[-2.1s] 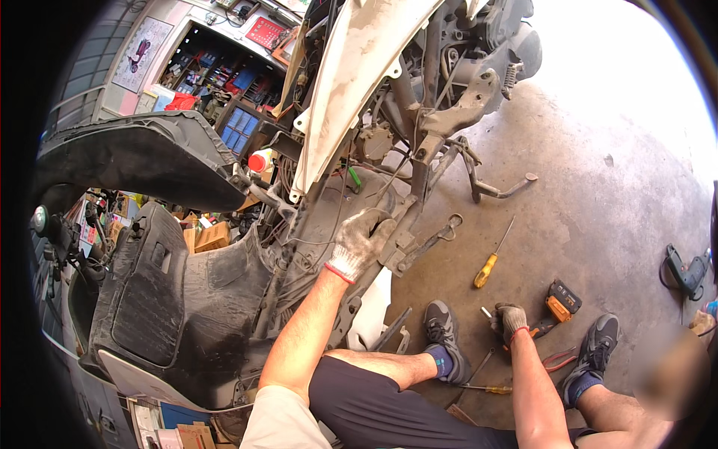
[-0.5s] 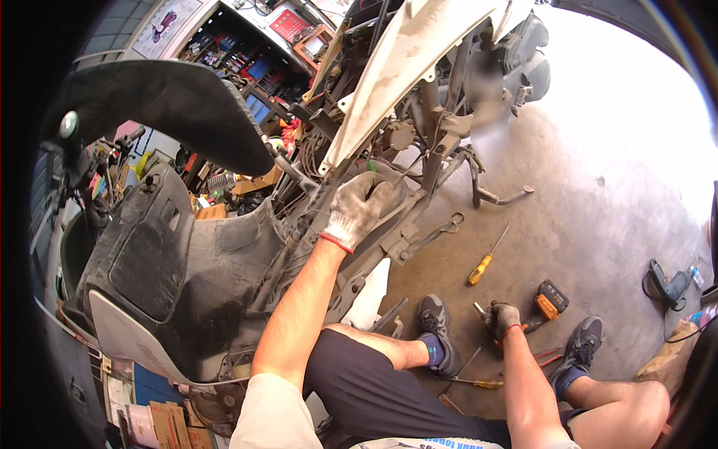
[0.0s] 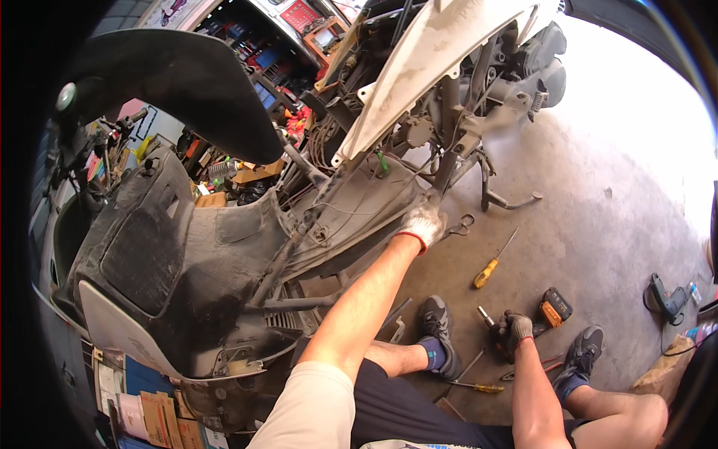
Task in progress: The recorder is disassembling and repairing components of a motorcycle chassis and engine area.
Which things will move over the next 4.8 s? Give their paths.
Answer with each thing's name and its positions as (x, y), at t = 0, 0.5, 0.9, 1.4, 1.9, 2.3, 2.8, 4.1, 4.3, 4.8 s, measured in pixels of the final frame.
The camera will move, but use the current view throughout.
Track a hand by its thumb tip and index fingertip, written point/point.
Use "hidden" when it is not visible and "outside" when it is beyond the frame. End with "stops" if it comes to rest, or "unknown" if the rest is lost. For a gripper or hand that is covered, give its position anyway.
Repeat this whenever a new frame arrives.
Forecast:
left hand: (441, 215)/(439, 197) (440, 157)/(436, 160) (438, 165)/(432, 167) (440, 170)/(434, 171) (438, 190)/(432, 182) (439, 187)/(431, 186) (441, 174)/(435, 181) (446, 178)/(445, 187) stops
right hand: (506, 317)/(505, 309) (506, 317)/(501, 317) (505, 318)/(500, 319) (505, 317)/(500, 319) (506, 319)/(500, 319) (505, 319)/(501, 322) (511, 316)/(510, 318) stops

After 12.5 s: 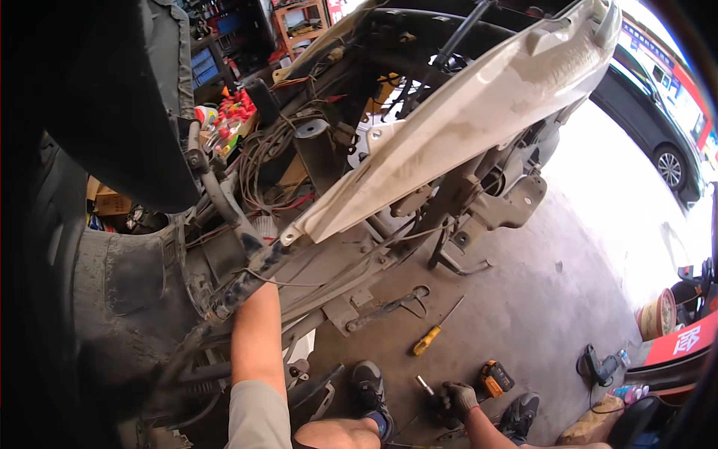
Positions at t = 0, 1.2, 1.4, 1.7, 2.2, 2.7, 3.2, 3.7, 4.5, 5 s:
right hand: (450, 386)/(446, 385) (446, 384)/(440, 382) (438, 380)/(433, 378) (428, 371)/(424, 373) (438, 375)/(430, 378) (431, 374)/(424, 375) (432, 374)/(427, 378) (440, 376)/(436, 377) stops

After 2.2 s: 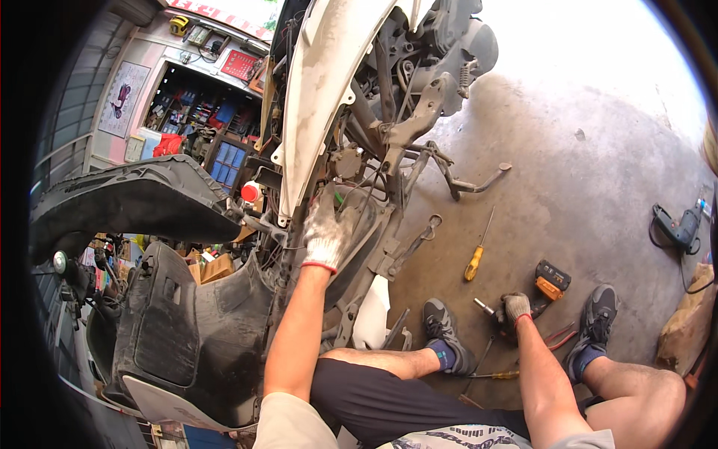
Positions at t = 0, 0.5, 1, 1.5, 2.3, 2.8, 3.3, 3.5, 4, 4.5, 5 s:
left hand: (348, 208)/(329, 187) (360, 217)/(352, 204) (357, 216)/(351, 204) (353, 216)/(346, 204) (347, 217)/(341, 203) (347, 216)/(339, 204) (342, 213)/(338, 203) (332, 210)/(330, 207) (383, 189)/(389, 188) (364, 178)/(366, 168) (363, 166)/(360, 163)

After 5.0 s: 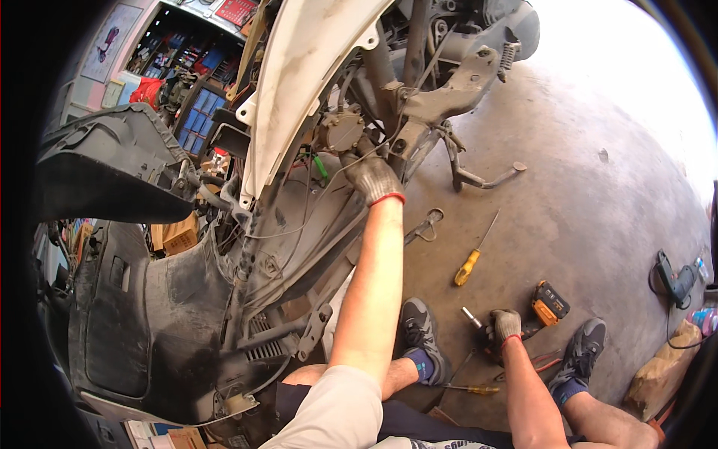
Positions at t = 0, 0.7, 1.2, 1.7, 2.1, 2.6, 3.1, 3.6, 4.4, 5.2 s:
right hand: (494, 312)/(491, 313) (497, 310)/(494, 313) (495, 310)/(493, 313) (495, 311)/(491, 314) (494, 311)/(491, 314) (491, 299)/(489, 300) (375, 157)/(381, 146) (376, 156)/(377, 132) (377, 149)/(374, 131) (372, 155)/(379, 143)

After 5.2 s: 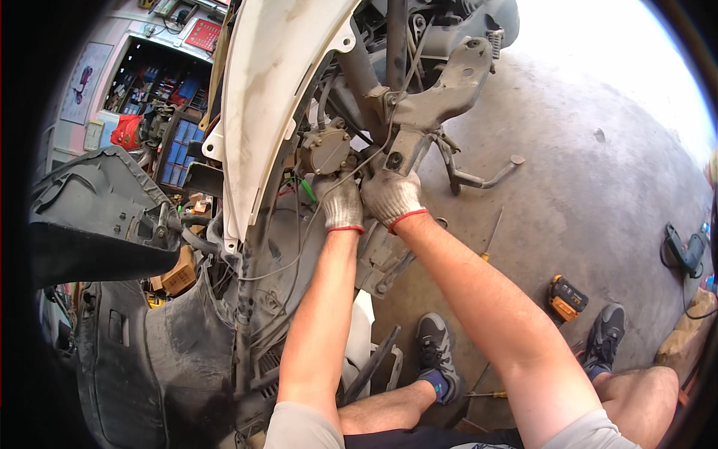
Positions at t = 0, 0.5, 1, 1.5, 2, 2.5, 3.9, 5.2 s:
left hand: (348, 158)/(343, 153) (351, 161)/(350, 156) (344, 176)/(336, 176) (344, 191)/(337, 184) (342, 190)/(336, 186) (338, 195)/(335, 186) (344, 192)/(337, 185) (344, 190)/(341, 186)
right hand: (363, 171)/(368, 157) (359, 177)/(362, 170) (354, 174)/(354, 176) (347, 163)/(345, 167) (352, 155)/(346, 166) (344, 145)/(344, 161) (383, 148)/(372, 144) (330, 120)/(331, 106)

